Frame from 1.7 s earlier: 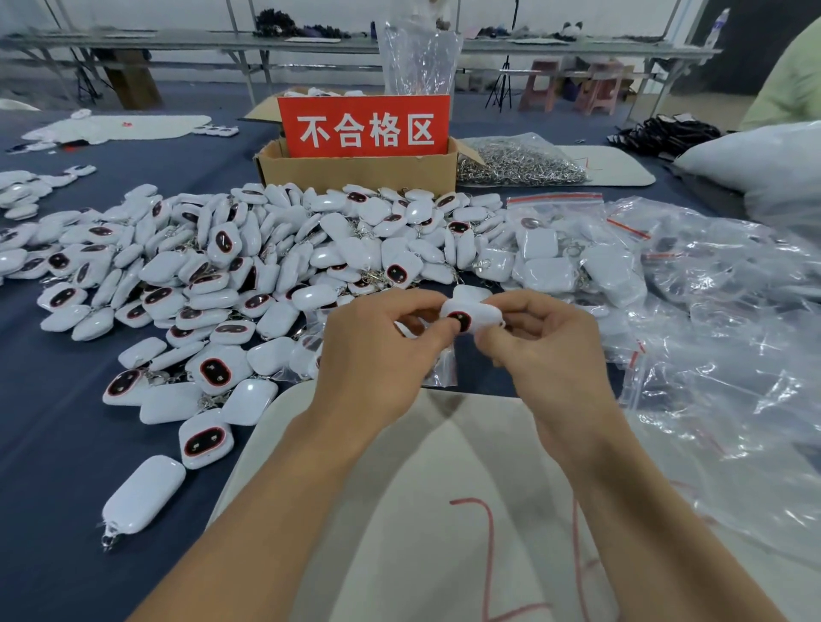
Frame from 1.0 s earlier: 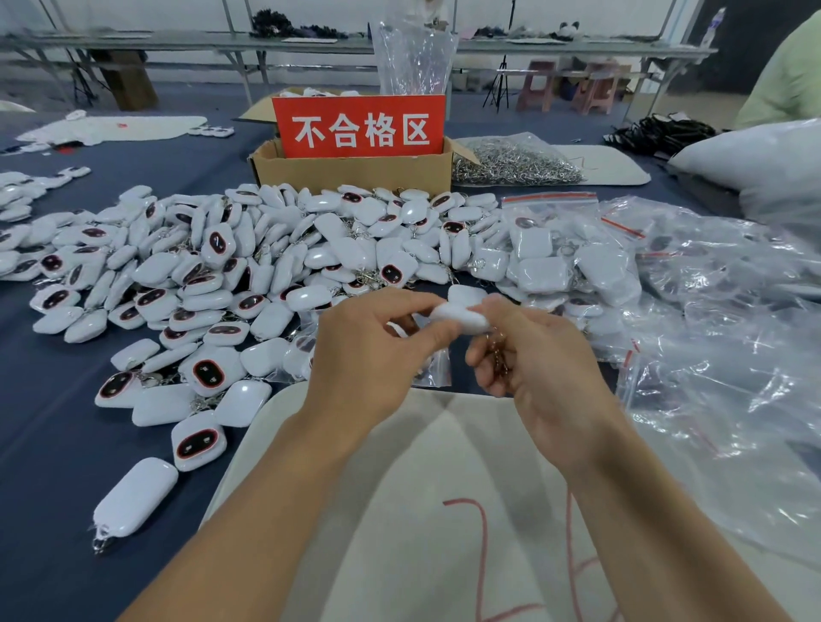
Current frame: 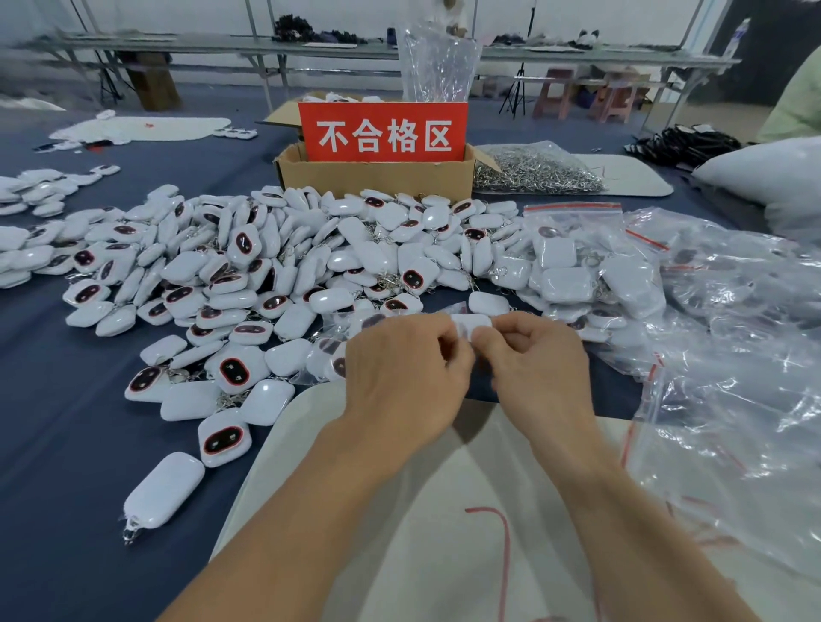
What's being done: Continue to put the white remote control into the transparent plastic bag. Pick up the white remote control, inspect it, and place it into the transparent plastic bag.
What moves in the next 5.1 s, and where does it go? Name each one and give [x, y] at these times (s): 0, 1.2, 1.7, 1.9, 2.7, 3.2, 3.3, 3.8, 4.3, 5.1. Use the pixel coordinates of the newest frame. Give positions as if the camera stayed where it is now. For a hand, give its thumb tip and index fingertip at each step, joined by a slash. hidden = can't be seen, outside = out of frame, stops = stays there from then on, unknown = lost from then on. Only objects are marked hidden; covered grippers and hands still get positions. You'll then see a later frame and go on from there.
white keychain remote control: [489, 304] [489, 304] [489, 304] [489, 304] [491, 318] [539, 341] [536, 338] [521, 336] stops
clear zip bag full of remotes: [385, 346] [406, 356] stops
left hand: [462, 329]/[441, 356] [327, 282]/[347, 275] [370, 331]/[393, 286] [382, 331]/[368, 269] [298, 315]/[321, 280] [331, 315]/[366, 295] [353, 322]/[390, 304] [382, 325]/[409, 292] [373, 314]/[410, 302] [320, 325]/[376, 340]
right hand: [476, 327]/[471, 325] [509, 330]/[497, 325] [432, 370]/[450, 353] [430, 370]/[452, 369] [509, 333]/[483, 321] [543, 345]/[530, 334] [540, 340]/[528, 331] [525, 340]/[510, 326] stops

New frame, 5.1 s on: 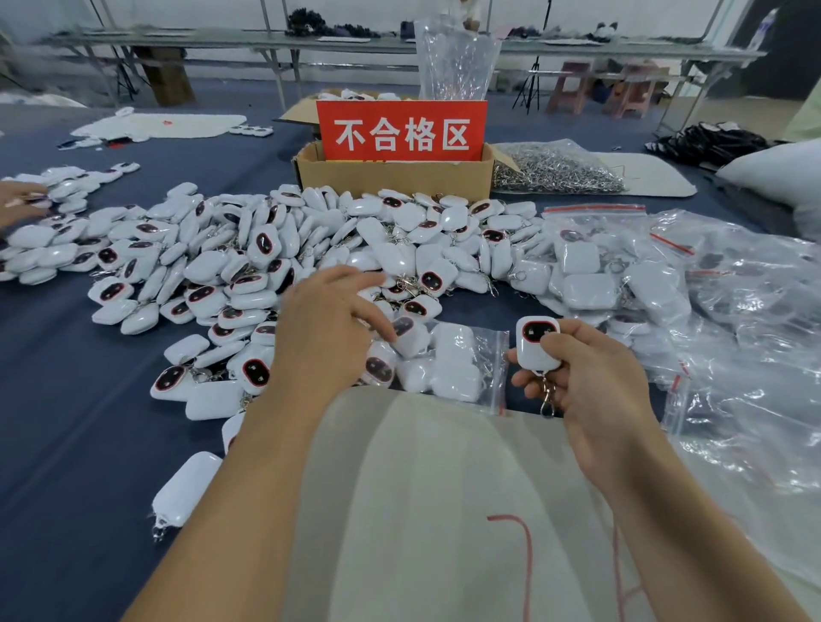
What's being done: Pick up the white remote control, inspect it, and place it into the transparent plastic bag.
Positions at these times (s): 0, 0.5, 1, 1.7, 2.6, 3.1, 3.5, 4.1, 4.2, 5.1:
white keychain remote control: [538, 344] [537, 345] [521, 353] [519, 343] [558, 324] hidden hidden hidden hidden hidden
white keychain remote control: [500, 259] [500, 259] [500, 259] [500, 259] [500, 259] [500, 259] [500, 259] [500, 259] [502, 252] [505, 347]
clear zip bag full of remotes: [430, 362] [430, 362] [430, 362] [430, 362] [430, 362] [422, 347] [424, 306] [360, 348] [359, 355] [377, 357]
left hand: [341, 328]/[397, 344] [324, 321]/[358, 341] [477, 328]/[503, 308] [499, 325]/[512, 326] [531, 355]/[487, 357] [483, 317]/[477, 341] [399, 264]/[405, 300] [437, 312]/[427, 342] [454, 340]/[432, 364] [489, 335]/[506, 318]
right hand: [541, 346]/[527, 335] [535, 343]/[528, 336] [516, 350]/[519, 351] [506, 363]/[498, 336] [569, 335]/[545, 332] [497, 362]/[463, 339] [532, 354]/[514, 307] [461, 313]/[469, 265] [463, 300]/[466, 260] [510, 362]/[497, 344]

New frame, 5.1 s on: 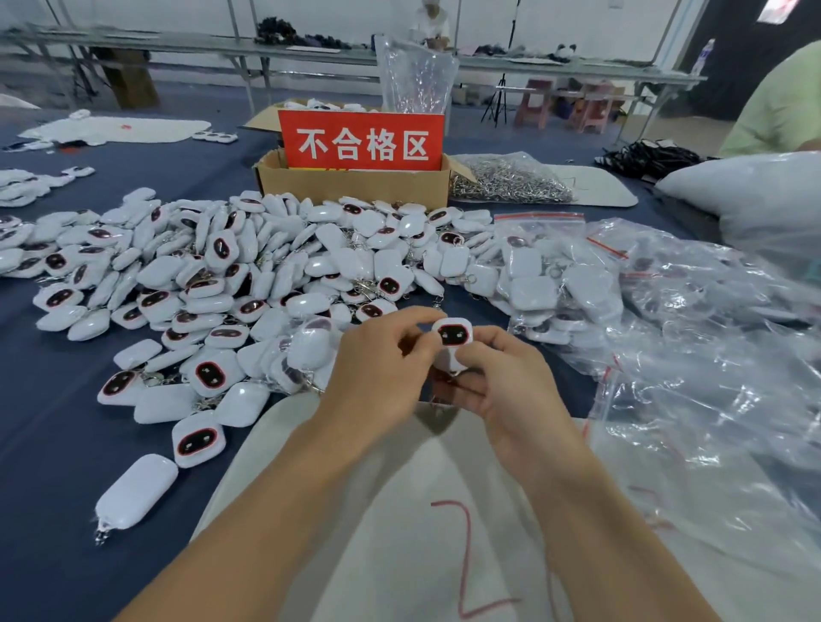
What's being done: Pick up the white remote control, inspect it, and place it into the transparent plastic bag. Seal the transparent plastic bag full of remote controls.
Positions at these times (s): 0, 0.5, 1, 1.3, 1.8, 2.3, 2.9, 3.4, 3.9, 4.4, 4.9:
white keychain remote control: [452, 344] [451, 344] [453, 337] [459, 338] [455, 320] [448, 321] [470, 338] hidden hidden hidden hidden
clear zip bag full of remotes: [327, 355] [327, 355] [327, 355] [327, 355] [327, 355] [327, 355] [337, 354] [368, 358] [406, 349] [452, 336] [452, 345]
left hand: [435, 333]/[452, 316] [440, 330]/[454, 327] [439, 327]/[451, 321] [444, 330]/[455, 319] [447, 318]/[445, 282] [446, 318]/[459, 310] [389, 318]/[387, 338] [404, 298]/[400, 313] [424, 299]/[428, 271] [415, 318]/[423, 282] [405, 282]/[408, 288]
right hand: [456, 357]/[444, 341] [456, 344]/[431, 340] [447, 367]/[432, 337] [453, 370]/[438, 335] [469, 327]/[440, 336] [447, 349]/[447, 303] [493, 328]/[466, 346] [435, 392]/[391, 316] [430, 358]/[413, 335] [508, 293]/[509, 293] [511, 288]/[510, 305]

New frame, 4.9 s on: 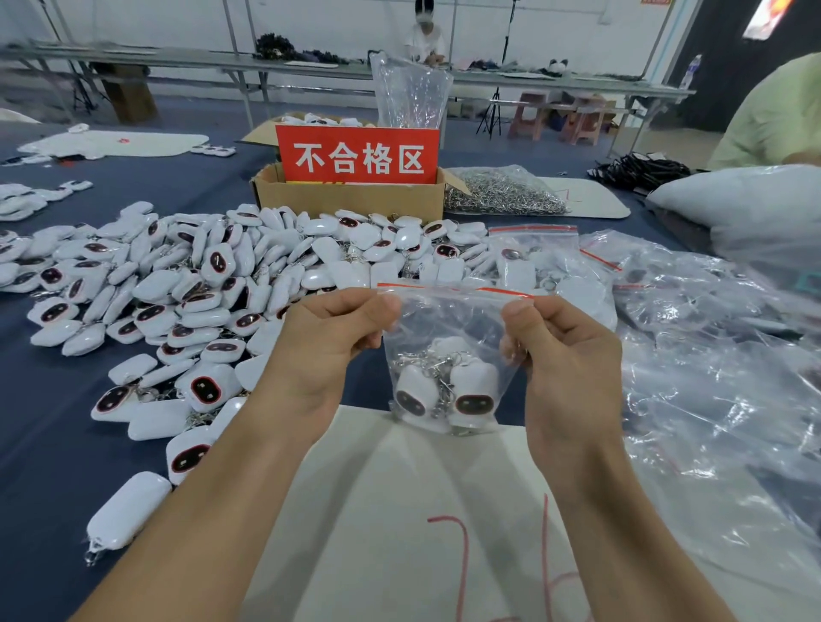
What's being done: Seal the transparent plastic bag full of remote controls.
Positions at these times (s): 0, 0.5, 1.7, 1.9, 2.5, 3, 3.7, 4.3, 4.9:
clear zip bag full of remotes: [448, 360] [445, 362] [443, 374] [443, 376] [447, 376] [450, 368] [450, 362] [472, 356] [479, 331]
left hand: [401, 299]/[404, 303] [389, 291]/[398, 293] [441, 328]/[434, 325] [445, 330]/[445, 330] [451, 330]/[446, 333] [412, 297]/[426, 317] [398, 298]/[411, 309] [469, 361]/[466, 368] [464, 328]/[462, 345]
right hand: [506, 303]/[505, 320] [503, 312]/[512, 343] [469, 326]/[464, 327] [452, 334]/[450, 335] [454, 333]/[458, 331] [486, 329]/[498, 341] [491, 316]/[482, 331] [466, 327]/[460, 333] [489, 334]/[480, 332]

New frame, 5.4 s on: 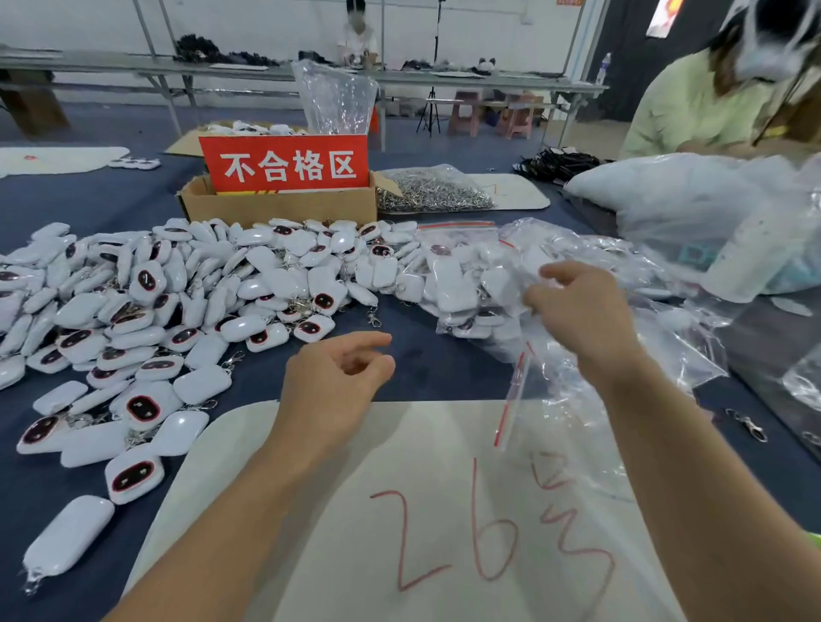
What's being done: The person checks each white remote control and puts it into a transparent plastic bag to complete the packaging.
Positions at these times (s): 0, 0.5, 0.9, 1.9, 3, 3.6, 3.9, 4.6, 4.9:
clear zip bag full of remotes: [520, 285] [539, 294] stops
clear zip bag with red strip: [584, 430] [582, 459] [427, 399] [390, 332] [402, 363] [200, 331] [199, 372] [216, 373] [216, 373]
white keychain remote control: [313, 328] [313, 328] [313, 328] [313, 328] [313, 328] [313, 328] [313, 328] [393, 348] [429, 356]
left hand: [389, 358]/[395, 338] [408, 383]/[414, 348] [396, 361]/[409, 357] [338, 327]/[356, 304] [429, 416]/[418, 311] [275, 336]/[303, 280] [277, 371]/[286, 272] [340, 380]/[365, 368] [370, 378]/[396, 370]
right hand: [525, 295]/[533, 272] [535, 403]/[508, 385] [426, 338]/[421, 315] [426, 320]/[408, 323] [421, 362]/[400, 348] [404, 345]/[393, 353] [393, 360]/[377, 354] [363, 368]/[366, 362] [426, 363]/[427, 360]

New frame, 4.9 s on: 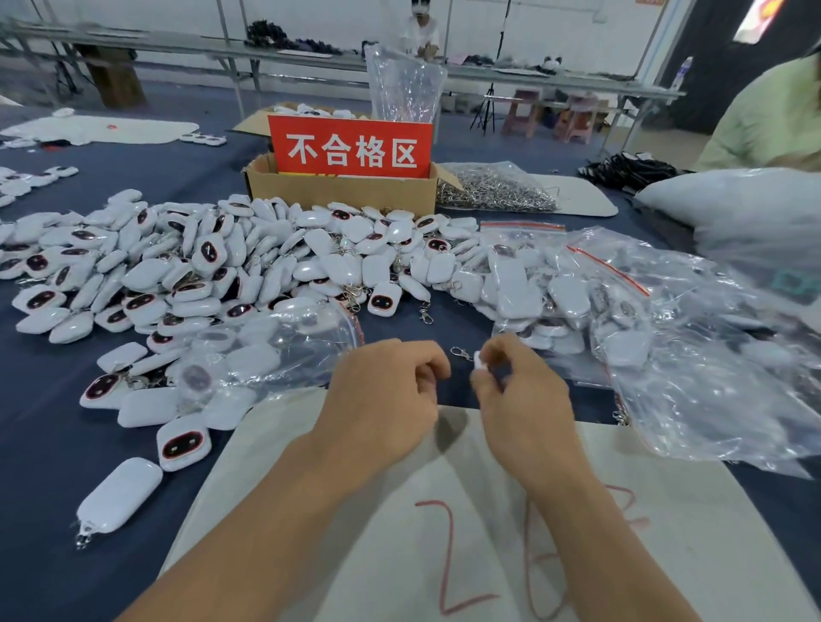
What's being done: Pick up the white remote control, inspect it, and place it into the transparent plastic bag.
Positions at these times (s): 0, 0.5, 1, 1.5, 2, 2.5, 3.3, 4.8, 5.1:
clear zip bag with red strip: [263, 355] [263, 355] [263, 355] [263, 355] [263, 355] [263, 355] [263, 355] [380, 350] [389, 344]
white keychain remote control: [484, 363] [464, 352] [458, 361] [447, 357] [457, 352] [454, 346] [452, 348] [451, 338] [426, 350]
left hand: [420, 378]/[448, 373] [464, 356]/[472, 342] [456, 356]/[461, 341] [442, 351]/[442, 347] [455, 347]/[453, 339] [457, 338]/[457, 324] [471, 330]/[451, 352] [433, 406]/[425, 270] [437, 384]/[425, 260]
right hand: [477, 369]/[480, 367] [484, 331]/[467, 357] [462, 362]/[443, 354] [447, 371]/[431, 348] [450, 370]/[441, 338] [450, 343]/[425, 354] [473, 317]/[449, 363] [449, 353]/[447, 353] [471, 321]/[455, 313]

